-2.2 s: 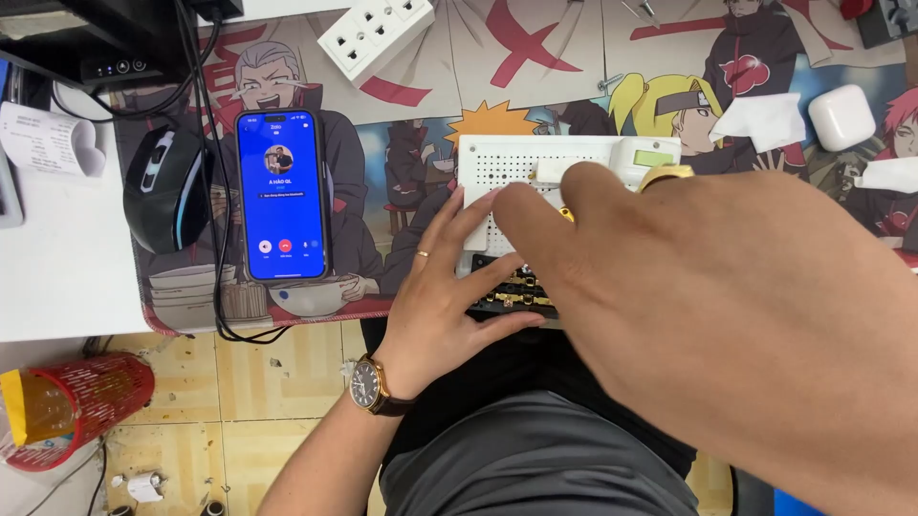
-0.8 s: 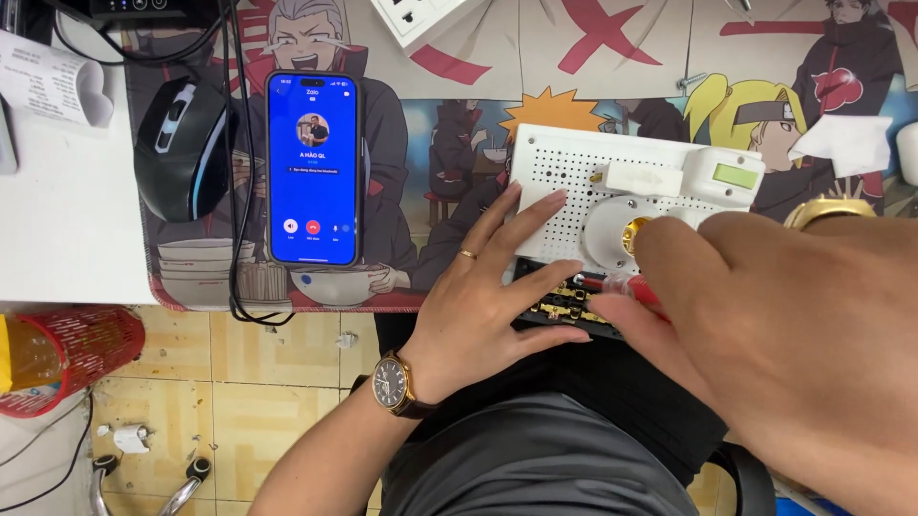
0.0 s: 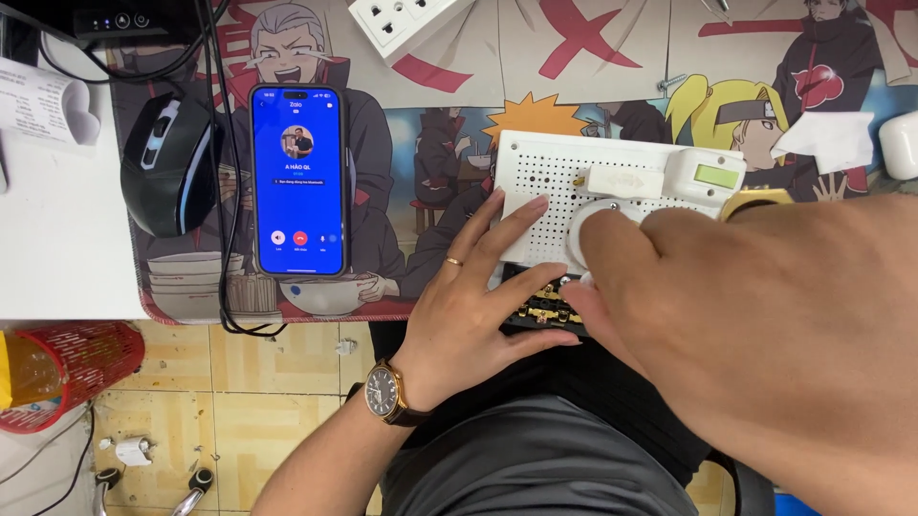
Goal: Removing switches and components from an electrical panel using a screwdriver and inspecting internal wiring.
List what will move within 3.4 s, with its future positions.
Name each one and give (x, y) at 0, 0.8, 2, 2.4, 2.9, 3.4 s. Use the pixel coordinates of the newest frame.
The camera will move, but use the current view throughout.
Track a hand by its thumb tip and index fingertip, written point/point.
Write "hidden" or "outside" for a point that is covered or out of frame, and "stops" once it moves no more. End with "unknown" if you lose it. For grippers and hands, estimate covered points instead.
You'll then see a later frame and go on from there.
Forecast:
red-handled screwdriver: (590, 281) (606, 284) (605, 294) (613, 302) stops
right hand: (596, 277)/(689, 300) (569, 290)/(708, 320) (599, 316)/(700, 321) (618, 318)/(726, 353) (660, 369)/(659, 361) (611, 305)/(719, 342)

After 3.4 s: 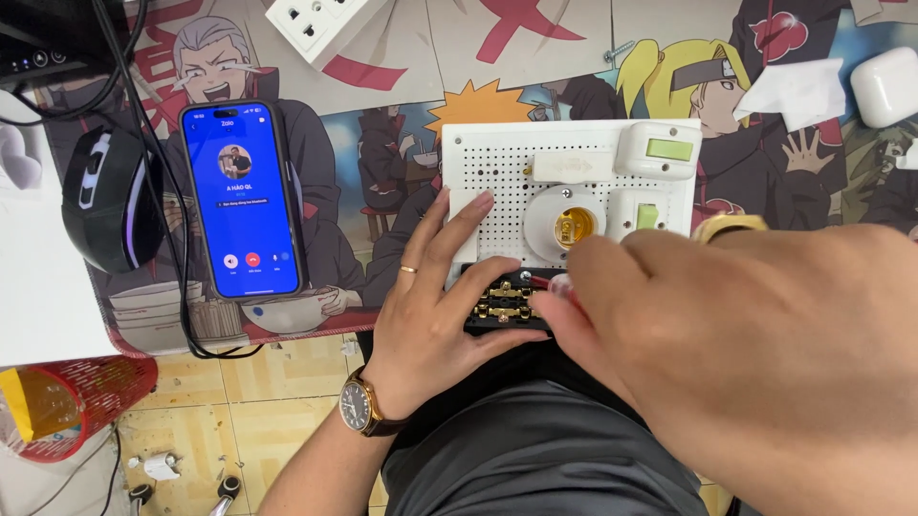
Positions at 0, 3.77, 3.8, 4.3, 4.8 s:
red-handled screwdriver: (561, 287) outside outside outside (682, 6)
right hand: (554, 295)/(667, 323) outside outside outside (631, 38)/(631, 3)

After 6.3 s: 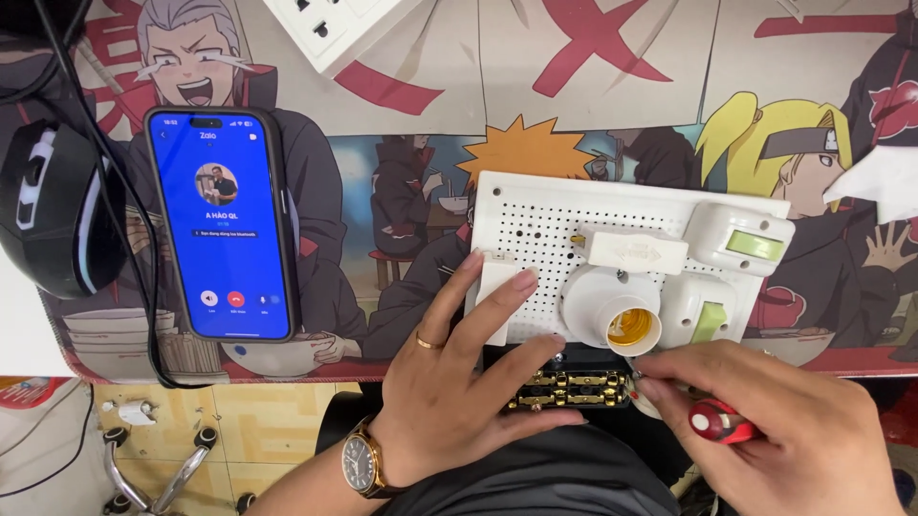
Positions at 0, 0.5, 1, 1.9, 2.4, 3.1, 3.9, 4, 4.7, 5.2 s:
red-handled screwdriver: (717, 421) (697, 420) (738, 432) (786, 444) (722, 403) (738, 408) (744, 430) (758, 402) (735, 403) (781, 394)
small silver screw: (635, 376) (634, 367) (633, 350) (633, 350) (633, 350) (626, 349) (629, 365) (631, 365) (625, 356) (623, 357)
left hand: (586, 422)/(556, 337) (587, 424)/(559, 337) (589, 406)/(563, 332) (590, 405)/(568, 336) (587, 403)/(570, 340) (579, 414)/(560, 349) stops
right hand: (645, 393)/(644, 381) (642, 390)/(656, 365) unknown

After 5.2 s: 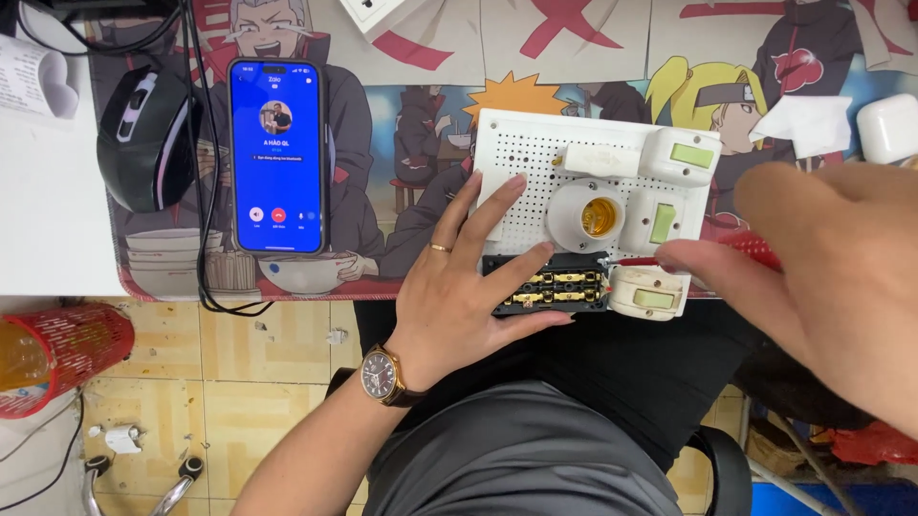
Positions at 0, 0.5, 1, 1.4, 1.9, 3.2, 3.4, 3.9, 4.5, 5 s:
red-handled screwdriver: (724, 254) (704, 266) (700, 260) (722, 252) (727, 259) (731, 239) (738, 244) (719, 266) (693, 274) (713, 275)
right hand: (674, 260)/(811, 256) (667, 289)/(782, 276) (698, 295)/(749, 225) (683, 273)/(792, 246) (692, 265)/(784, 258) (690, 269)/(736, 226) (707, 277)/(753, 208) (682, 262)/(771, 259) (688, 297)/(724, 258) (688, 292)/(781, 291)

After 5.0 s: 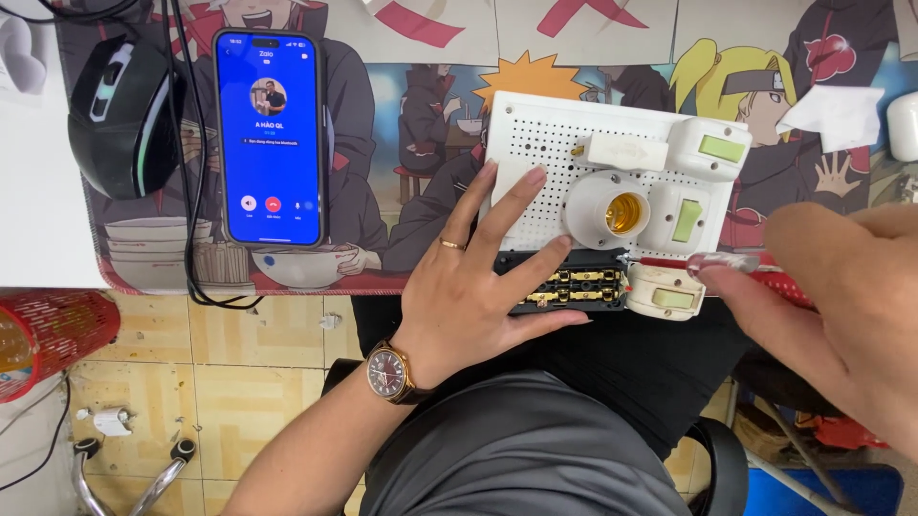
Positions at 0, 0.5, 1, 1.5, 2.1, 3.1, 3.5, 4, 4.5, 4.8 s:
red-handled screwdriver: (736, 268) (691, 282) (731, 258) (774, 241) (754, 277) (706, 276) (678, 281) (673, 277) (729, 287) (672, 283)
small silver screw: (624, 257) (627, 261) (649, 248) (672, 237) (639, 259) (625, 266) (625, 272) (623, 266) (626, 261) (622, 272)
left hand: (591, 318)/(572, 241) (592, 322)/(575, 241) (605, 321)/(583, 240) (601, 320)/(572, 256) (591, 323)/(569, 263) (585, 324)/(566, 257) (589, 323)/(570, 255) (589, 322)/(561, 252) (585, 321)/(541, 258) (583, 324)/(544, 261)
right hand: (709, 286)/(808, 287) (717, 294)/(757, 264) (773, 283)/(737, 242) (830, 284)/(797, 232) (763, 286)/(766, 236) (755, 263)/(820, 303) (824, 257)/(720, 246) (760, 263)/(737, 263) (728, 289)/(761, 284) (766, 270)/(714, 257)

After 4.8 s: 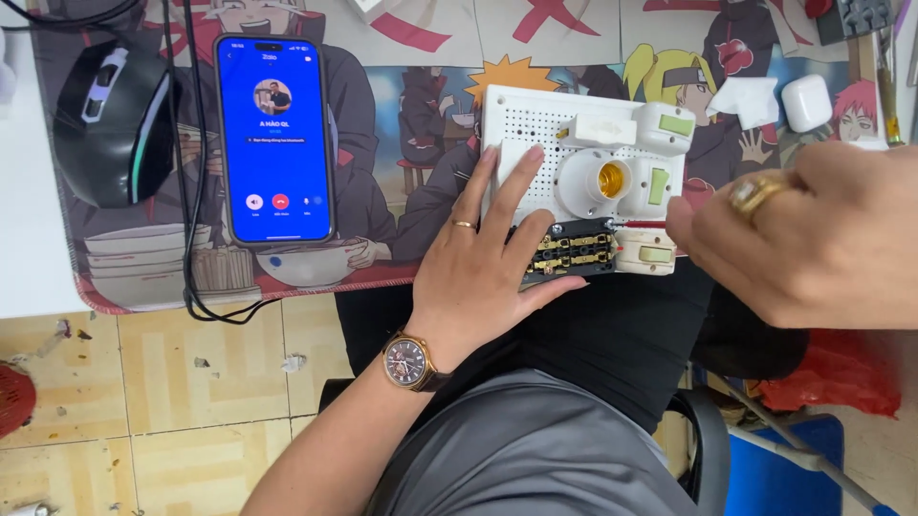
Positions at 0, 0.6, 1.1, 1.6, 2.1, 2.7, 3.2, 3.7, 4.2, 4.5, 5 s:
red-handled screwdriver: (654, 225) (650, 221) (661, 220) (682, 236) (688, 218) (653, 217) (652, 225) (658, 216) (688, 226) (690, 215) (674, 222)
small silver screw: (610, 224) (610, 221) (613, 223) (608, 221) (608, 222) (611, 221) (618, 221) (639, 209) (678, 210) (626, 214) (615, 218)
left hand: (581, 278)/(541, 222) (584, 278)/(541, 220) (586, 277)/(543, 218) (584, 276)/(542, 220) (585, 277)/(543, 217) (587, 276)/(544, 217) (592, 278)/(556, 215) (593, 278)/(557, 216) (602, 277)/(570, 215) (596, 271)/(564, 210) (595, 273)/(553, 211)
right hand: (729, 198)/(685, 196) (727, 200)/(681, 181) (716, 220)/(697, 197) (705, 255)/(698, 204) (686, 230)/(706, 201) (678, 200)/(734, 209) (753, 221)/(729, 234) (746, 237)/(779, 276) (737, 273)/(743, 270) (699, 222)/(772, 222) (717, 220)/(722, 191)

